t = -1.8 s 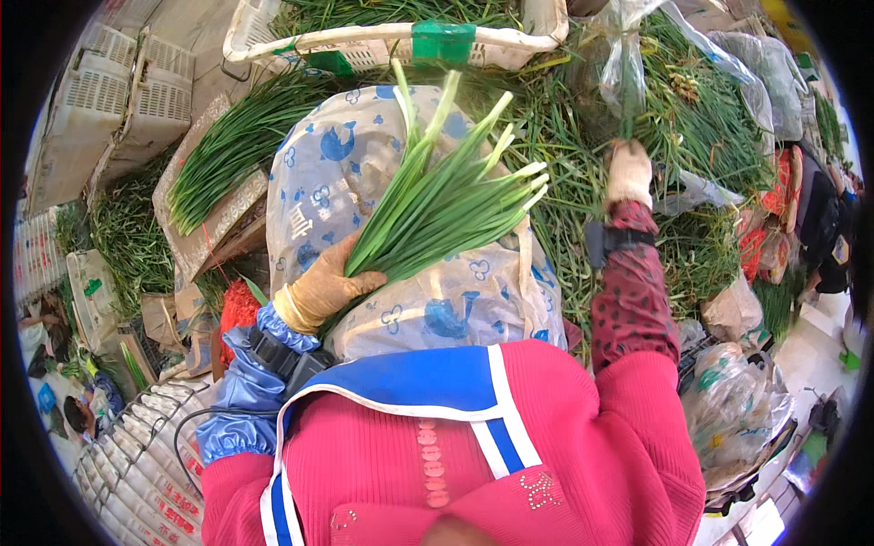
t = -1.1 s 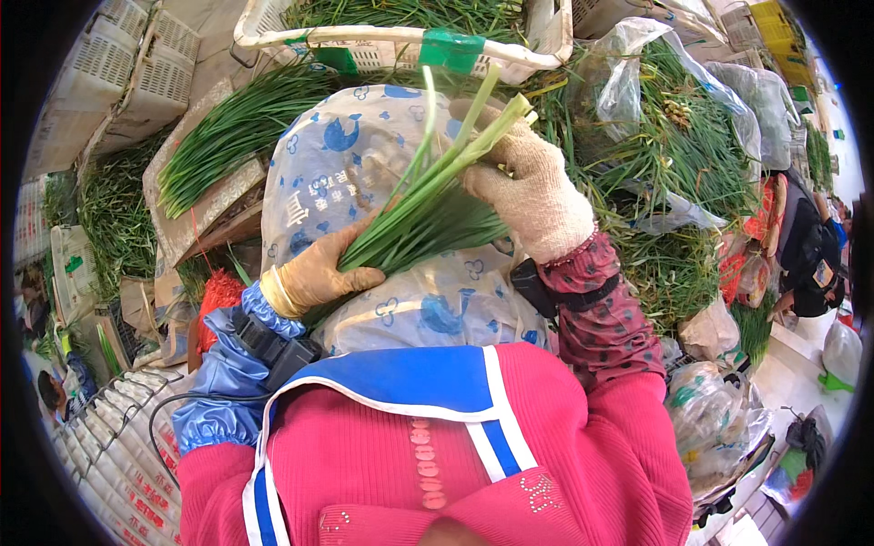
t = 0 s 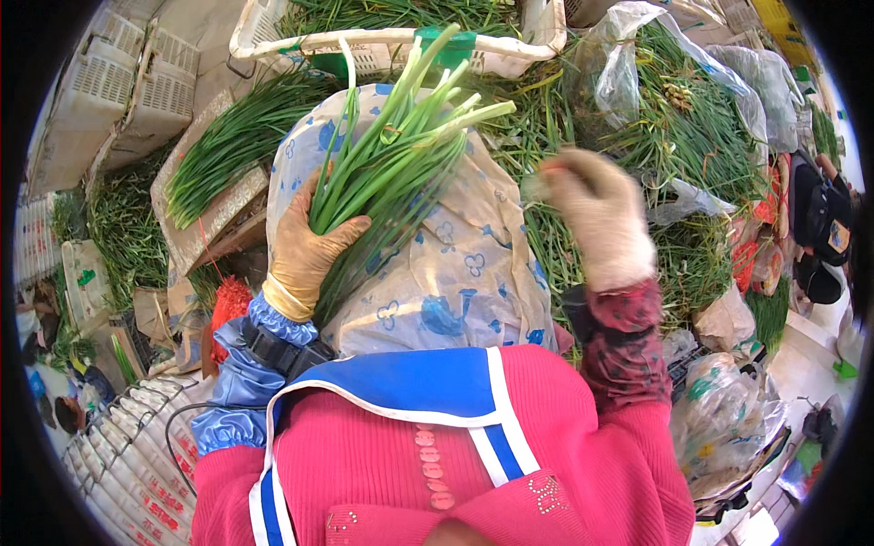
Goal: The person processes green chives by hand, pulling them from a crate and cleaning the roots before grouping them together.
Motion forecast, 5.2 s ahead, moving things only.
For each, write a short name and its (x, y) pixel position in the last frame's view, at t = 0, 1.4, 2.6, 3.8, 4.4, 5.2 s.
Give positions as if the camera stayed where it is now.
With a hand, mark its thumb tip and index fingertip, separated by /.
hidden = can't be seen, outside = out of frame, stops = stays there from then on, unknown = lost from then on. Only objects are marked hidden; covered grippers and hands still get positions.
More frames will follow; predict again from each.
bunch of trimmed green chives: (382, 164) (404, 185) (393, 206) (443, 179) (445, 189) (450, 179)
left hand: (370, 218)/(336, 165) (386, 231)/(379, 212) (334, 206)/(319, 169) (448, 212)/(470, 175) (438, 162)/(451, 125) (449, 131)/(453, 101)
right hand: (562, 171)/(557, 162) (470, 171)/(501, 144) (509, 209)/(492, 208) (563, 192)/(570, 157) (597, 138)/(596, 127) (471, 119)/(462, 105)

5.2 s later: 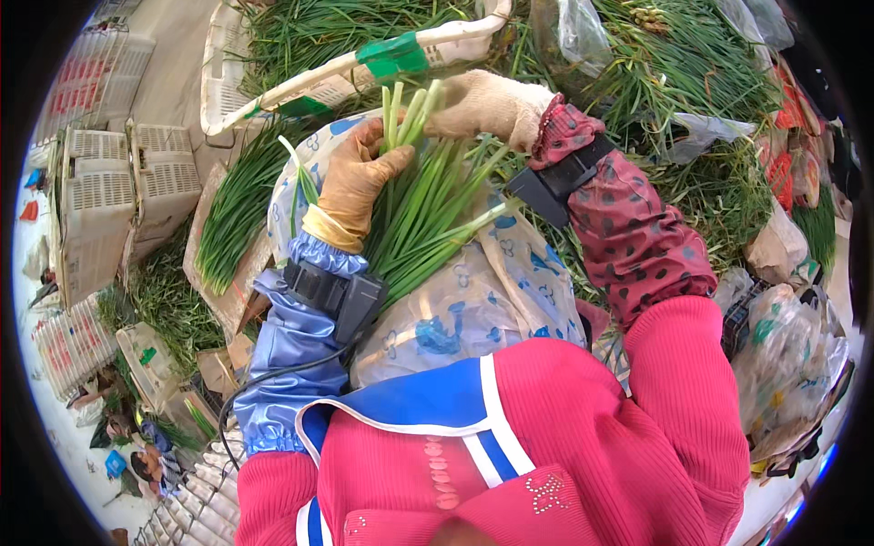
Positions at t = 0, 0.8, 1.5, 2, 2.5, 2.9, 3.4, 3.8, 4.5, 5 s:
bunch of trimmed green chives: (421, 198) (430, 198) (418, 206) (423, 212) (443, 198) (437, 205) (432, 202) (425, 204) (426, 203) (410, 217)
left hand: (409, 148)/(408, 114) (430, 148)/(413, 100) (410, 138)/(411, 102) (380, 116)/(378, 105) (451, 163)/(442, 142) (451, 161)/(434, 124) (462, 173)/(465, 144) (457, 155)/(462, 136) (463, 180)/(468, 156) (457, 181)/(468, 151)
right hand: (427, 128)/(420, 114) (447, 122)/(448, 118) (436, 119)/(432, 115) (466, 82)/(464, 66) (554, 62)/(556, 52) (444, 135)/(437, 102) (519, 59)/(510, 53) (507, 201)/(496, 180) (494, 111)/(489, 94) (614, 27)/(612, 10)

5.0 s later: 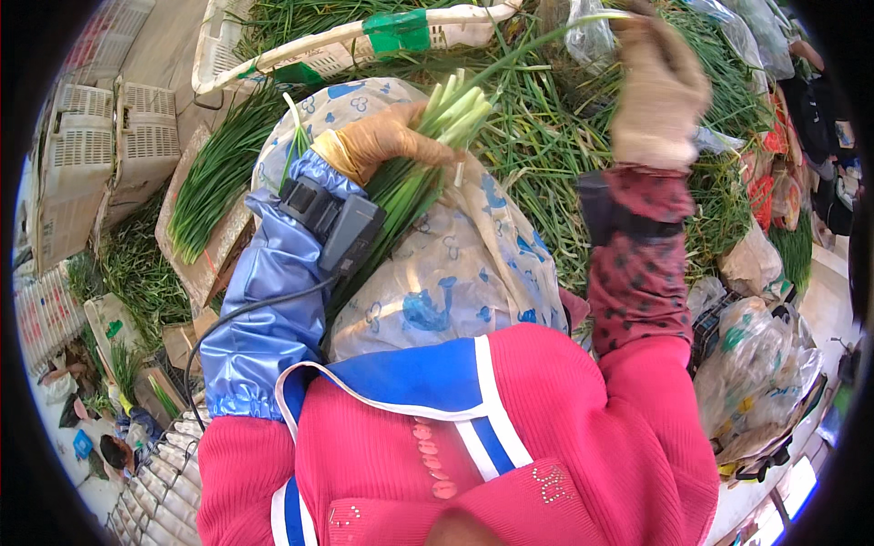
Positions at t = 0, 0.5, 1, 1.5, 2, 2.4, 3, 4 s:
bunch of trimmed green chives: (407, 184) (393, 190) (397, 189) (398, 182) (436, 180) (433, 198) (438, 199) hidden
left hand: (458, 153)/(469, 127) (456, 118)/(464, 117) (460, 128)/(470, 115) (447, 118)/(466, 108) (476, 151)/(506, 143) (437, 134)/(426, 108) (298, 119)/(276, 90) (305, 115)/(289, 72)
right hand: (631, 29)/(631, 15) (612, 164)/(613, 135) (456, 253)/(448, 245) (509, 120)/(502, 97) (559, 159)/(486, 79) (498, 107)/(487, 107) (616, 76)/(597, 61) unknown

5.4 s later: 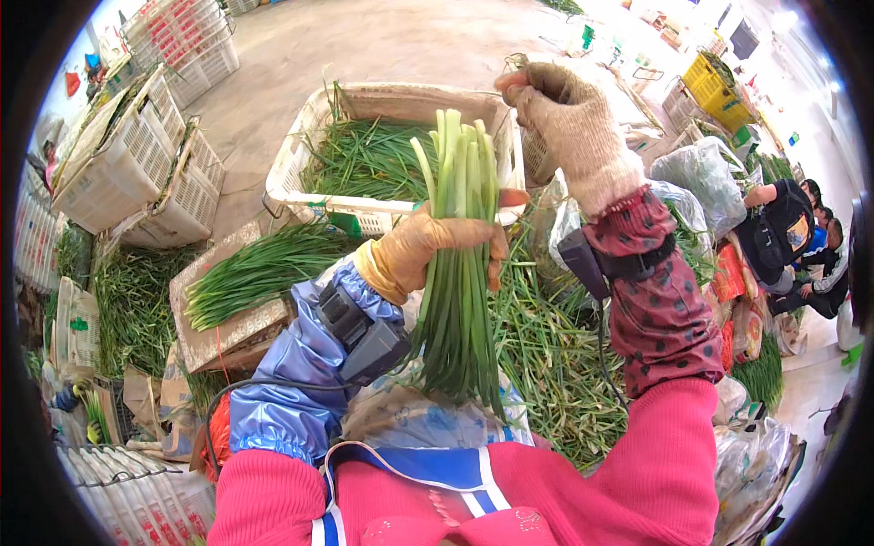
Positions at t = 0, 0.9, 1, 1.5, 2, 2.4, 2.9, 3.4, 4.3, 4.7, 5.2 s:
bunch of trimmed green chives: (457, 259) (397, 179) (352, 140) (271, 113) (243, 241) (239, 284) (275, 275) (231, 294) (271, 298) stops
bunch of untrimmed green chives: hidden hidden hidden hidden hidden hidden hidden hidden (406, 233) (406, 233) (373, 236)
left hand: (494, 229)/(521, 201) (385, 90)/(403, 74) (282, 37)/(295, 23) outside (176, 65)/(176, 43) (188, 323)/(195, 319) (226, 326)/(226, 319) (242, 283)/(235, 273) (223, 277)/(221, 272) (226, 278)/(224, 273) (229, 273)/(224, 270)
right hand: (512, 83)/(504, 79) (430, 191)/(436, 118) (483, 282)/(477, 248) (290, 113)/(337, 34) (231, 111)/(225, 64) (260, 252)/(247, 236) (239, 281)/(234, 276) (267, 280)/(260, 274) (476, 220)/(481, 211) (398, 205)/(389, 190) (372, 220)/(360, 214)

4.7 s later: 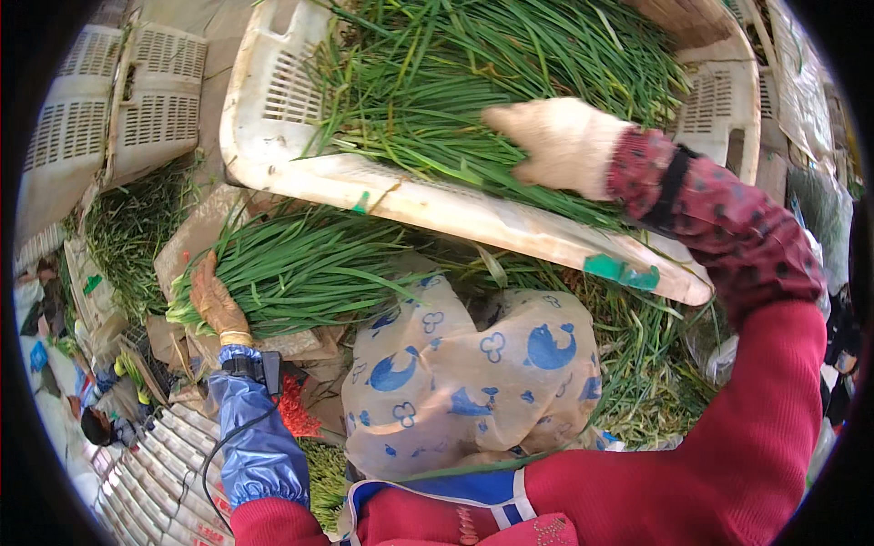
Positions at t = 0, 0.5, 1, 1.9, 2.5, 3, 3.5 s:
bunch of untrimmed green chives: (457, 150) (447, 147) (486, 72) (465, 99) (517, 100) (541, 112) (574, 113)
left hand: (217, 268)/(215, 248) (219, 272)/(213, 250) (193, 259)/(170, 234) (436, 31)/(434, 31) (425, 96)/(422, 89) (405, 164)/(414, 147) (447, 186)/(443, 168)
right hand: (531, 160)/(515, 117) (462, 137)/(439, 118) (499, 85)/(496, 45) (503, 128)/(486, 86) (465, 28)/(456, 2) (501, 33)/(502, 27) (538, 21)/(538, 5)

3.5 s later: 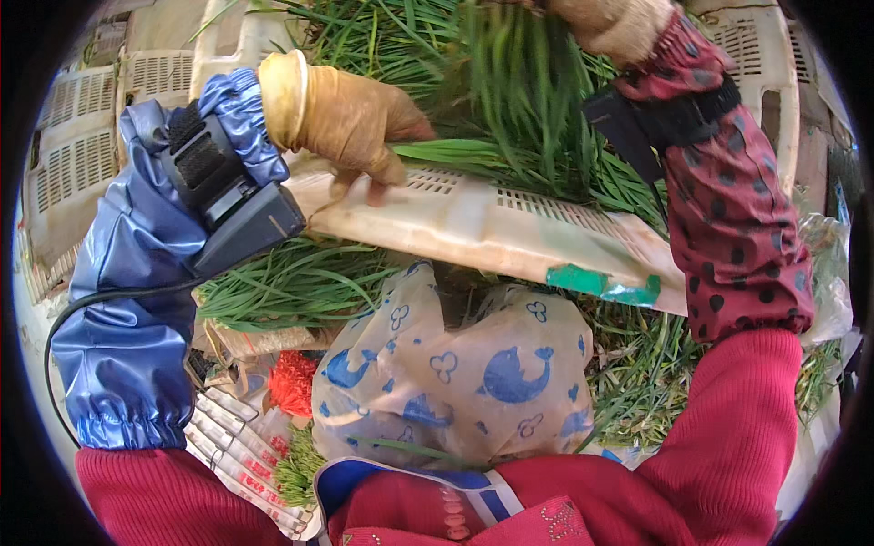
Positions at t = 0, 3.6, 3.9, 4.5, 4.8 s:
bunch of untrimmed green chives: (526, 75) (738, 501) (715, 432) (711, 358) (530, 462)
left hand: (400, 180)/(409, 157) (678, 537)/(716, 522) (713, 477)/(748, 442) outside/(643, 488) (511, 444)/(551, 409)

